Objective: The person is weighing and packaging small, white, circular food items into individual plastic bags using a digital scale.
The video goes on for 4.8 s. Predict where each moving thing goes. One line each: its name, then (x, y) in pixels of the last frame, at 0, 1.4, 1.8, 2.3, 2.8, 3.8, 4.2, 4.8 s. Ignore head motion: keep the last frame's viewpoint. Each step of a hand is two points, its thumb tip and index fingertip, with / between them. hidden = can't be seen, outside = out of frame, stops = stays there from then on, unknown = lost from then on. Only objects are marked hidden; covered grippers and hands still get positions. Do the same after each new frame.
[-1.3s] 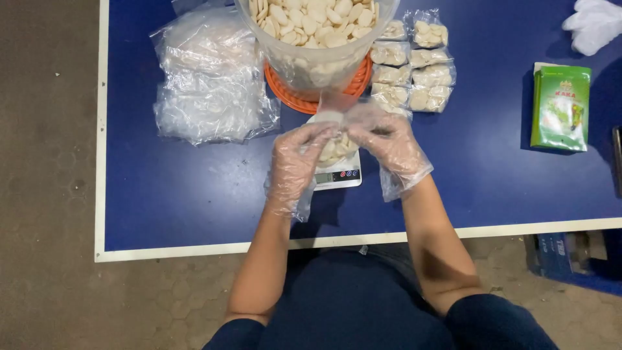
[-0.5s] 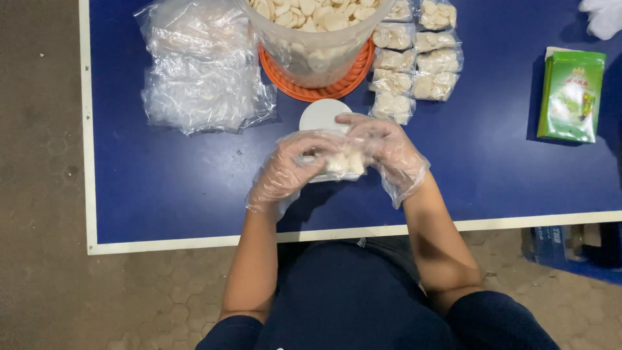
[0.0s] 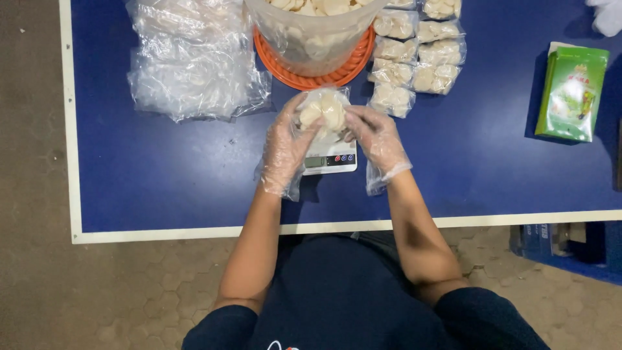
clear plastic bag of white round slices: (324, 111) (320, 118) (320, 118) (320, 118) (330, 134) (325, 101) (323, 104) (321, 114)
left hand: (327, 121)/(307, 92) (266, 187)/(269, 186) (277, 199)/(272, 197) (316, 129)/(283, 99) (327, 144)/(324, 130) (343, 105)/(326, 88) (321, 107)/(320, 94) (324, 119)/(303, 82)
right hand: (342, 117)/(340, 110) (385, 168)/(401, 190) (392, 163)/(401, 188) (358, 139)/(357, 134) (344, 134)/(344, 125) (340, 138)/(358, 66) (332, 122)/(350, 108) (316, 137)/(332, 104)

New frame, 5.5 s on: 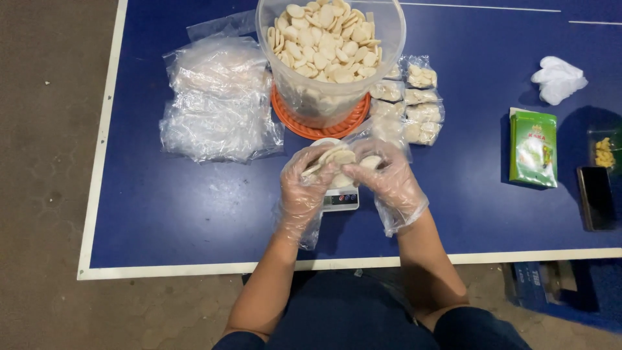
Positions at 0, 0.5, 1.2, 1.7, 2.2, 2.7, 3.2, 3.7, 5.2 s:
clear plastic bag of white round slices: (336, 161) (334, 161) (317, 165) (317, 166) (305, 178) (284, 172) (272, 163) (261, 161) (338, 185)
few white round slices: hidden hidden (348, 129) (342, 135) (346, 166) (348, 140) (348, 108) hidden hidden
left hand: (343, 161)/(329, 146) (342, 160)/(327, 152) (314, 154)/(303, 150) (323, 159)/(313, 152) (310, 168)/(305, 160) (278, 165)/(273, 156) (268, 154)/(262, 147) (248, 151)/(243, 145) (351, 167)/(334, 155)
right hand: (338, 167)/(348, 155) (341, 158)/(351, 145) (344, 162)/(350, 121) (327, 173)/(327, 138) (327, 180)/(333, 171) (337, 165)/(349, 151) (341, 131)/(341, 118) (348, 47)/(351, 7) (341, 177)/(338, 167)

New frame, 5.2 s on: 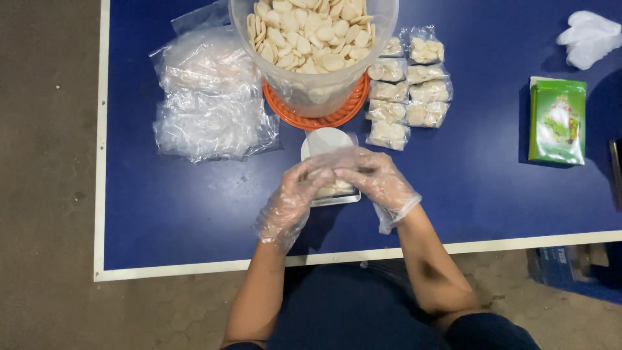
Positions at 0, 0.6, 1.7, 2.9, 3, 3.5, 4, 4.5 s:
clear plastic bag of white round slices: (333, 181) (329, 180) (329, 153) (329, 153) (329, 153) (333, 171) (329, 212) (336, 205)
left hand: (345, 162)/(329, 148) (310, 175)/(317, 170) (281, 182)/(285, 201) (290, 175)/(288, 193) (288, 155)/(288, 171) (287, 161)/(290, 173) (316, 219)/(315, 198) (309, 203)/(309, 211)
right hand: (333, 175)/(330, 163) (326, 193)/(323, 169) (375, 177)/(384, 203) (356, 176)/(358, 181) (338, 162)/(342, 158) (316, 179)/(313, 164) (336, 193)/(320, 200) (330, 212)/(326, 196)

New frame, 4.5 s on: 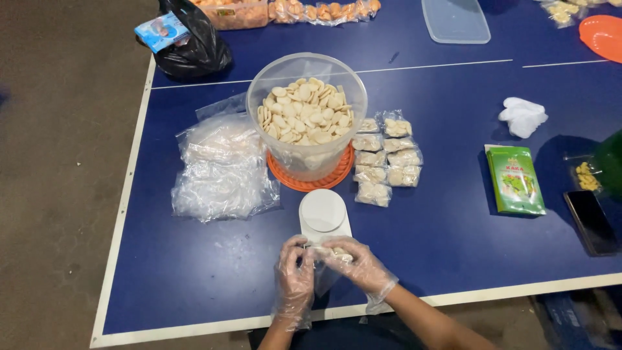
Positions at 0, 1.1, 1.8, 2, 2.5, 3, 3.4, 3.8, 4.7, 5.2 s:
clear plastic bag of white round slices: (332, 256) (339, 231) (321, 233) (322, 235) (319, 241) (322, 246) (321, 258) (322, 261) (328, 236) (334, 245)
left hand: (308, 251)/(308, 259) (349, 242)/(341, 219) (306, 195)/(307, 194) (297, 204)/(289, 185) (283, 195)/(291, 196) (329, 240)/(328, 233) (320, 244)/(316, 240) (309, 254)/(314, 238) (325, 228)/(325, 225) (327, 234)/(327, 231)
right hand: (327, 261)/(323, 247) (378, 176)/(368, 185) (315, 243)/(318, 225) (316, 242)/(322, 223) (318, 250)/(318, 235) (319, 243)/(320, 237) (325, 244)/(329, 239) (327, 256)/(322, 245) (329, 223)/(329, 218) (337, 237)/(332, 226)

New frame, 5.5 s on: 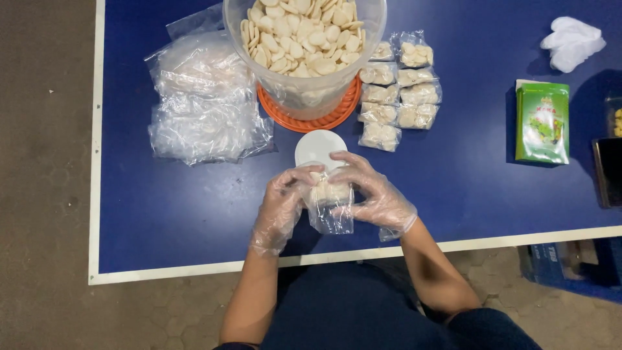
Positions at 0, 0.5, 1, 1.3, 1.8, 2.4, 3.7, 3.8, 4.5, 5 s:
clear plastic bag of white round slices: (329, 193) (334, 188) (340, 183) (335, 191) (351, 185) (366, 195) (418, 136) stops
empty clear plastic bag: hidden hidden hidden hidden hidden hidden hidden hidden (193, 146) (297, 151)
left hand: (315, 183)/(311, 184) (340, 205)/(330, 163) (337, 191)/(335, 183) (326, 179)/(327, 178) (357, 192)/(352, 179) (360, 192)/(355, 184) (229, 139)/(220, 137) (225, 139)/(222, 138) (203, 154)/(200, 151) (248, 158)/(258, 155)
right hand: (334, 216)/(329, 182) (333, 202)/(334, 177) (327, 192)/(328, 169) (331, 214)/(329, 177) (353, 187)/(349, 172) (373, 198)/(373, 178) (438, 137)/(448, 129) (438, 138)/(448, 130) (453, 149)/(462, 141) (423, 163)/(429, 152)

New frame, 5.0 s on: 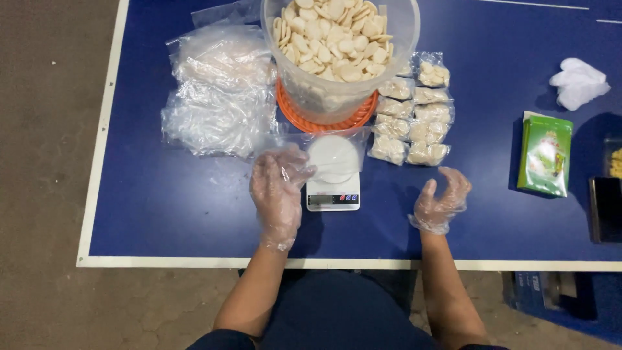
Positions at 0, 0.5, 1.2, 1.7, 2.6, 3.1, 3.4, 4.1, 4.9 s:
empty clear plastic bag: (316, 154) (342, 164) (336, 188) (315, 219) (315, 239) (326, 254) (339, 249) (316, 203) (282, 146)
left hand: (267, 155)/(276, 153) (292, 158)/(309, 151) (303, 175)/(312, 180) (330, 200)/(335, 195) (340, 201)/(344, 194) (308, 265)/(340, 202) (341, 283)/(362, 203) (332, 242)/(327, 177) (300, 155)/(263, 134)
right hand: (433, 181)/(439, 171) (409, 190)/(396, 182) (366, 180)/(365, 179) (333, 199)/(338, 214) (327, 239)/(326, 249) (360, 239)/(322, 249) (351, 262)/(336, 262) (338, 172)/(338, 173) (334, 67)/(326, 51)

